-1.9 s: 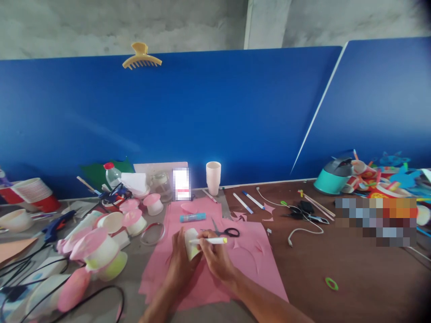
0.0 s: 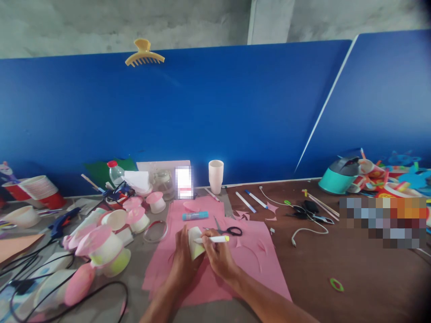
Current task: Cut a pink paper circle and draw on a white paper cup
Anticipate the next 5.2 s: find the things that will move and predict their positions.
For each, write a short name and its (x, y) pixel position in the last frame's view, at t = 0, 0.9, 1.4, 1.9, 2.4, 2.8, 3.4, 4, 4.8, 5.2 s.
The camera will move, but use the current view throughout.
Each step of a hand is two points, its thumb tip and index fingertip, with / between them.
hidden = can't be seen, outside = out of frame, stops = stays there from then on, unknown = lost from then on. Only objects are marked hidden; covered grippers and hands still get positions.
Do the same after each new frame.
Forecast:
right hand: (203, 234)/(201, 245) (209, 228)/(208, 239) (207, 229)/(206, 240) (206, 231)/(206, 241) (208, 229)/(209, 242) (206, 233)/(205, 243) (205, 233)/(207, 243) (205, 233)/(206, 244) (202, 234)/(204, 244) (209, 228)/(210, 241)

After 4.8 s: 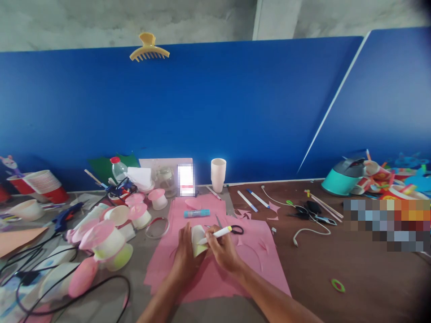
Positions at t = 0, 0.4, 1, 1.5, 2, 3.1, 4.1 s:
white paper cup with yellow coloring: (199, 241) (199, 241) (199, 241) (199, 241) (199, 241) (196, 235) (202, 232)
left hand: (202, 243)/(191, 221) (203, 243)/(190, 221) (201, 244)/(190, 220) (201, 245)/(191, 222) (201, 244)/(191, 223) (196, 239)/(182, 222) (195, 244)/(190, 217)
right hand: (204, 231)/(206, 241) (212, 226)/(212, 238) (209, 226)/(211, 237) (211, 224)/(212, 237) (211, 226)/(205, 226) (209, 238)/(205, 224) (208, 236)/(211, 216)

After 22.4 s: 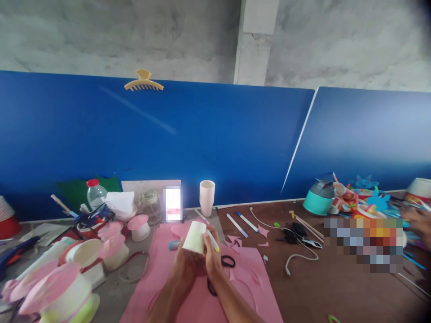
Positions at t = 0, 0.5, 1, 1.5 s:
right hand: (205, 233)/(203, 226) (207, 231)/(207, 224) (206, 233)/(202, 228) (207, 230)/(204, 246)

